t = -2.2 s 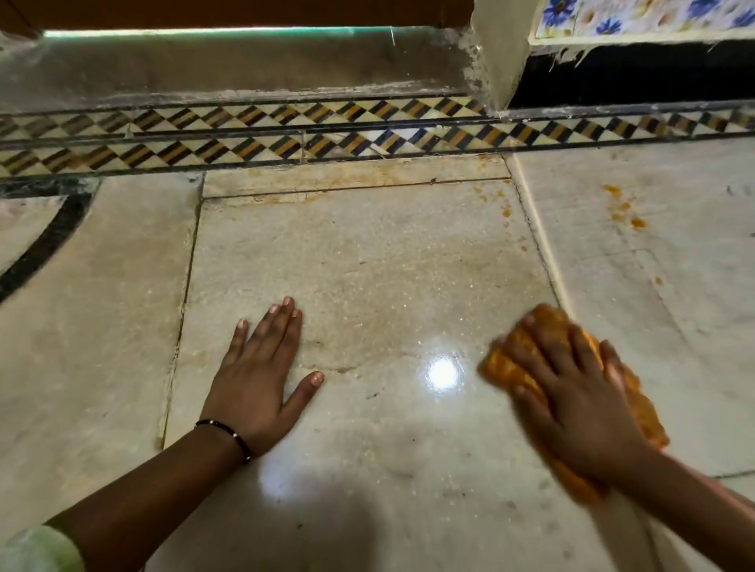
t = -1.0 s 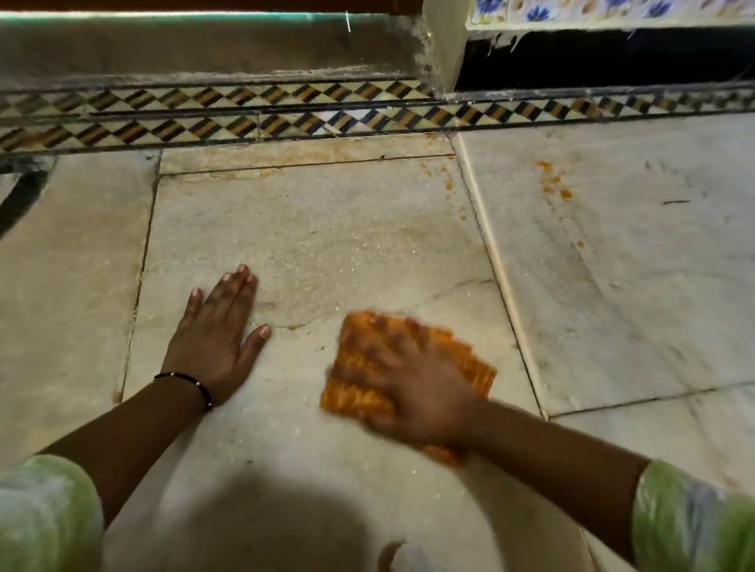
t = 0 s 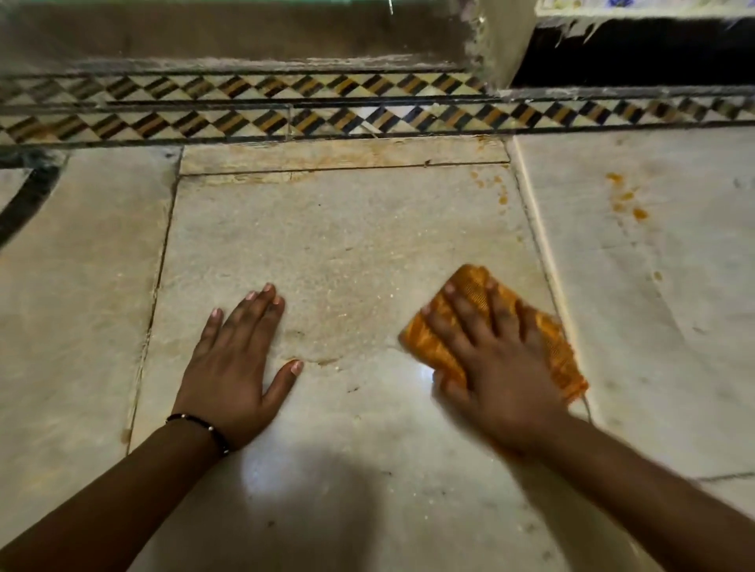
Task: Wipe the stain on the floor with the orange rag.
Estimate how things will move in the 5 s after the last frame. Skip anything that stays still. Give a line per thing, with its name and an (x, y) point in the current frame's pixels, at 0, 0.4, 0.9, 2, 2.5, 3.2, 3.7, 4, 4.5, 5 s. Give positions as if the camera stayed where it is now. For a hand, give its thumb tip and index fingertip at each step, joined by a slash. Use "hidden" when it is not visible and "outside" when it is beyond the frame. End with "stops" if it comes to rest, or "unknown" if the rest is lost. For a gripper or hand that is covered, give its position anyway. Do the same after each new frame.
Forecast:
orange rag: (494, 354) (646, 362) (706, 362) (666, 383) (591, 300) (600, 253) (529, 218) (514, 241) (516, 216) (535, 206)
left hand: (295, 358)/(279, 300) (466, 355)/(444, 283) (474, 348)/(453, 286) (473, 349)/(452, 287) (475, 349)/(452, 287) (477, 350)/(456, 285) (429, 251)/(400, 194) stops
right hand: (433, 372)/(429, 304) (578, 335)/(589, 279) (645, 332)/(656, 279) (608, 380)/(594, 317) (534, 299)/(536, 246) (550, 241)/(555, 195) (482, 205)/(482, 164) (457, 228)/(471, 184) (466, 199)/(480, 163) (486, 188)/(499, 156)

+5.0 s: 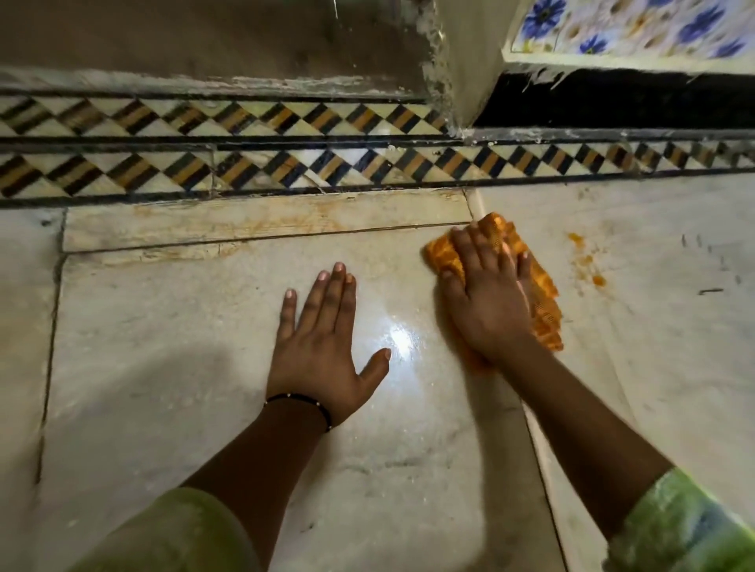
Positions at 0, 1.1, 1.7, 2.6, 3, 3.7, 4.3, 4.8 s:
orange rag: (497, 288) (575, 442) (648, 367) (608, 223) (630, 290) (615, 268) (602, 275) (640, 349)
left hand: (385, 343)/(345, 273) (383, 345)/(346, 273) (488, 347)/(456, 270) stops
right hand: (446, 266)/(459, 222) (518, 417)/(537, 358) (597, 338)/(605, 290) (570, 187)/(584, 162) (591, 268)/(579, 231) (563, 237)/(568, 202) (549, 247)/(562, 209) (587, 316)/(597, 271)

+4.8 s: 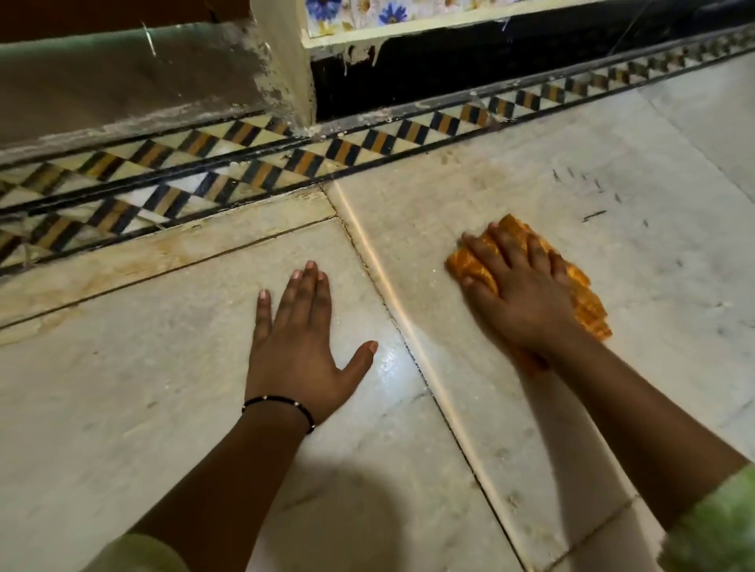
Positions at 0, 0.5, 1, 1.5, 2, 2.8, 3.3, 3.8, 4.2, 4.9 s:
orange rag: (530, 290) (476, 287) (485, 363) (478, 362) (493, 353) (381, 468) (430, 446) (430, 391) (438, 421) outside
left hand: (371, 335)/(320, 270) (369, 332)/(318, 271) (366, 331)/(320, 269) (363, 334)/(318, 268) (273, 541)/(213, 452) (273, 547)/(208, 450) outside/(180, 540) outside outside outside
right hand: (470, 273)/(471, 226) (426, 300)/(407, 255) (423, 380)/(407, 330) (407, 371)/(396, 317) (409, 346)/(420, 289) (308, 540)/(273, 477) (351, 489)/(362, 382) (362, 413)/(359, 343) (381, 454)/(369, 378) outside/(220, 520)

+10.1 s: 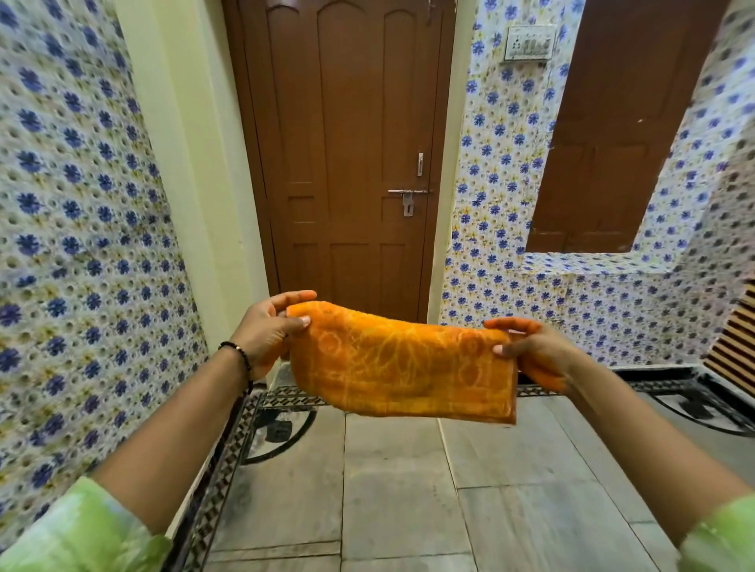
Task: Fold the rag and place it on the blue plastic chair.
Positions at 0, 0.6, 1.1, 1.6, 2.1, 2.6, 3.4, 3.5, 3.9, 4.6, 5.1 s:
orange rag: (402, 366) (406, 367) (425, 364) (409, 373) (376, 370) (376, 385) (389, 372) (389, 377) (443, 413) outside outside
left hand: (310, 321)/(315, 298) (304, 321)/(307, 314) (313, 329)/(318, 327) (386, 332)/(386, 332) (367, 326)/(367, 318) (343, 333)/(354, 325) (360, 346)/(355, 337) (358, 351)/(351, 338) (405, 417)/(394, 371) outside outside
right hand: (491, 356)/(480, 334) (511, 320)/(508, 326) (538, 315)/(528, 314) (427, 340)/(429, 343) (417, 355)/(407, 341) (418, 376)/(427, 371) (410, 370)/(407, 362) (415, 371)/(416, 357) (472, 407)/(480, 395) outside outside

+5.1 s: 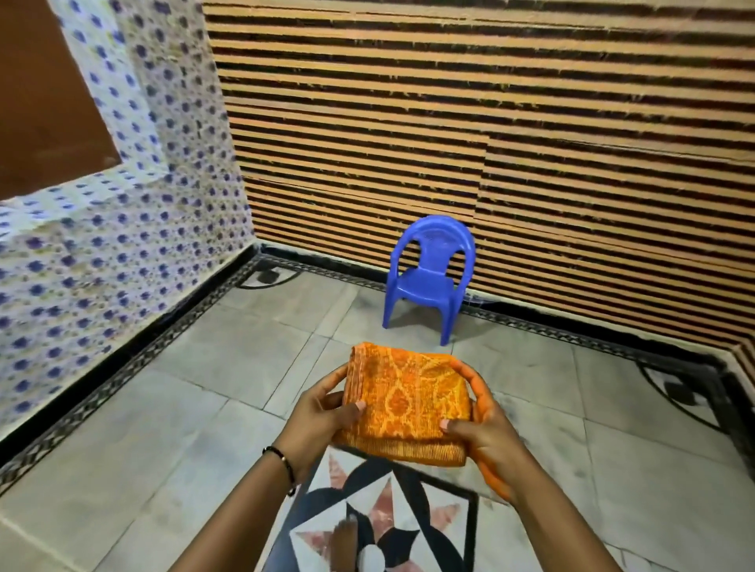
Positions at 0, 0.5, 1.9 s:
orange rag: (407, 402) (409, 262) (433, 239)
left hand: (365, 400)/(356, 363) (385, 252)/(380, 238) (424, 239)/(423, 235)
right hand: (437, 426)/(446, 363) (427, 272)/(441, 252) (441, 240)/(444, 239)

